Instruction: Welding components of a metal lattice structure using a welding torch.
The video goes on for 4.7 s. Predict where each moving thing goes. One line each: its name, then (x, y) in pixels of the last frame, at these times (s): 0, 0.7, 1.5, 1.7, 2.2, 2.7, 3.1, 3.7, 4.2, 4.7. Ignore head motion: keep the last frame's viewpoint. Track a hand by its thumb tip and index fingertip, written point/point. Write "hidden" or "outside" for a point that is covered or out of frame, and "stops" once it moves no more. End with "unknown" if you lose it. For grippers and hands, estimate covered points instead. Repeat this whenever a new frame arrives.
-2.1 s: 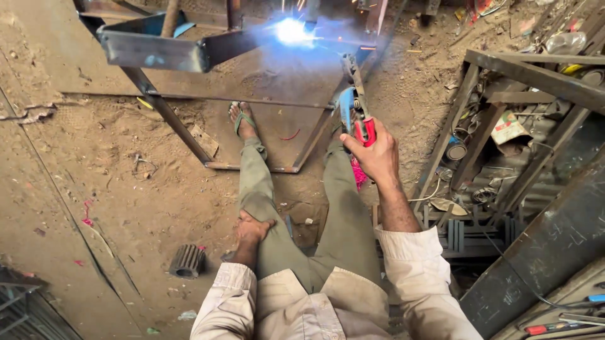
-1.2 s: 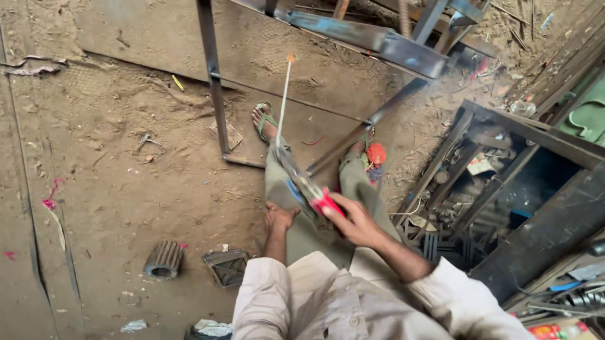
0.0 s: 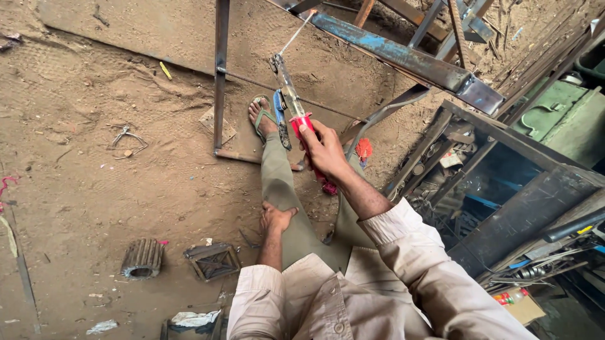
red-handled welding electrode holder with rod: (296, 111) (310, 128) (307, 123) (302, 121) (298, 118) (299, 122) (301, 122) (313, 123) (305, 123) (306, 121)
right hand: (302, 126)/(301, 137) (318, 137)/(323, 130) (310, 144)/(314, 136) (306, 139)/(311, 134) (302, 135)/(306, 132) (303, 140)/(304, 134) (305, 139)/(308, 136) (313, 142)/(306, 137) (308, 140)/(310, 140) (307, 138)/(310, 141)

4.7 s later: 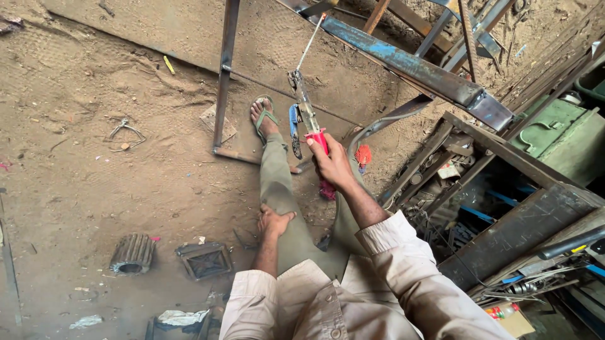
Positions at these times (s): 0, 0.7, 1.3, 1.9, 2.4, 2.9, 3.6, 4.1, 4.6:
red-handled welding electrode holder with rod: (310, 124) (310, 124) (310, 124) (310, 124) (312, 121) (317, 115) (317, 112) (325, 106) (332, 104)
right hand: (311, 141)/(313, 144) (310, 141)/(314, 143) (311, 144)/(313, 144) (310, 142)/(314, 147) (312, 140)/(311, 142) (316, 133)/(314, 139) (315, 130)/(314, 137) (324, 124)/(322, 131) (331, 118)/(327, 128)

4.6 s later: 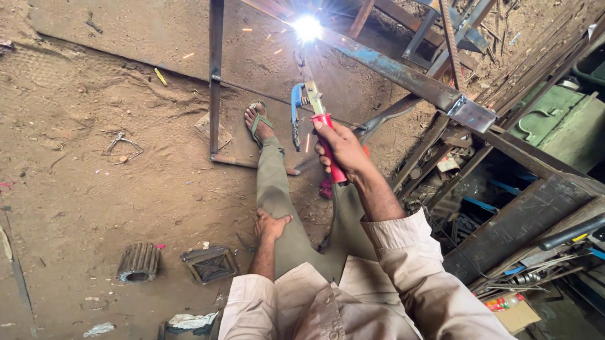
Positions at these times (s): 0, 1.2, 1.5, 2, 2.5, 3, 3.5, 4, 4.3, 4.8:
red-handled welding electrode holder with rod: (318, 108) (338, 188) (372, 195) (351, 158) (347, 141) (342, 130) stops
left hand: (291, 217)/(258, 210) (304, 213)/(283, 198) (314, 203)/(305, 193) (310, 109)/(310, 94) (310, 110)/(309, 91) (309, 110)/(310, 91) (311, 105)/(309, 91) stops
right hand: (318, 122)/(315, 132) (349, 209)/(354, 193) (379, 211)/(384, 193) (357, 166)/(366, 153) (349, 151)/(359, 141) (343, 142)/(354, 131) stops

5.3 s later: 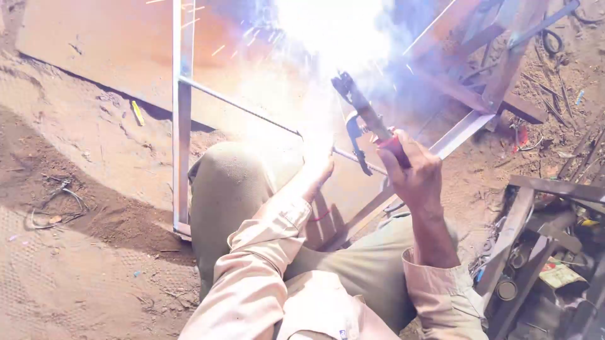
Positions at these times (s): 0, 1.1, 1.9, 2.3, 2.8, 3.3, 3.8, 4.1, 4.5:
red-handled welding electrode holder with rod: (373, 123) (383, 116) (376, 121) (374, 120) (371, 123) (371, 121) (371, 121) (405, 136) (428, 178)
left hand: (326, 148)/(323, 135) (327, 150)/(322, 132) (320, 155)/(316, 131) (319, 161)/(316, 133) (318, 156)/(316, 131) (320, 155)/(317, 135) (319, 154)/(314, 132) (317, 160)/(316, 131) (316, 166)/(314, 136)
right hand: (380, 149)/(395, 131) (388, 143)/(401, 127) (379, 145)/(395, 124) (382, 147)/(391, 129) (376, 150)/(392, 127) (376, 149)/(392, 127) (376, 147)/(392, 128) (412, 162)/(403, 148) (399, 213)/(442, 190)

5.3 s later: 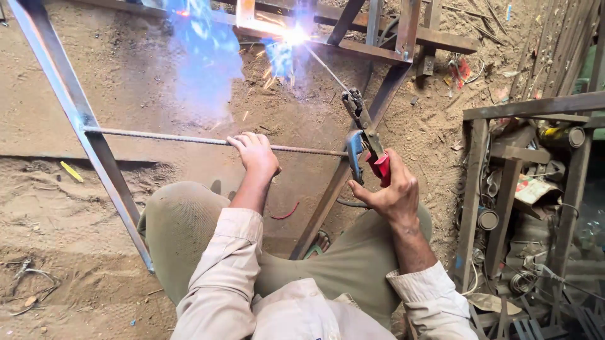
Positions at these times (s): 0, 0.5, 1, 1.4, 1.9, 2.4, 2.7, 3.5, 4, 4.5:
left hand: (273, 164)/(255, 135) (275, 166)/(255, 136) (268, 155)/(252, 134) (272, 170)/(251, 134) (271, 169)/(250, 133) (270, 164)/(250, 132) (268, 163)/(250, 134) (272, 166)/(251, 131) (271, 162)/(251, 132) (264, 154)/(248, 132)

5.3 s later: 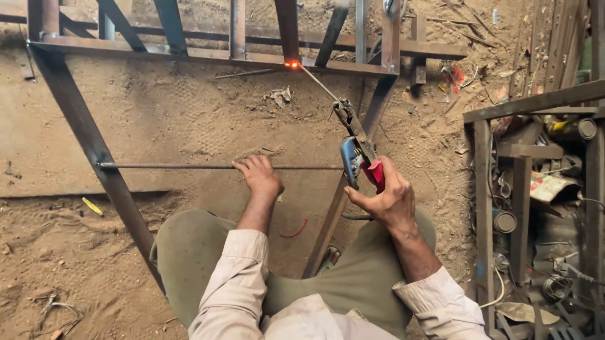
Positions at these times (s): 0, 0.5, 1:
red-handled welding electrode holder with rod: (365, 149) (366, 146) (440, 149)
right hand: (347, 190)/(377, 160) (347, 189)/(377, 158) (403, 186)/(418, 156)

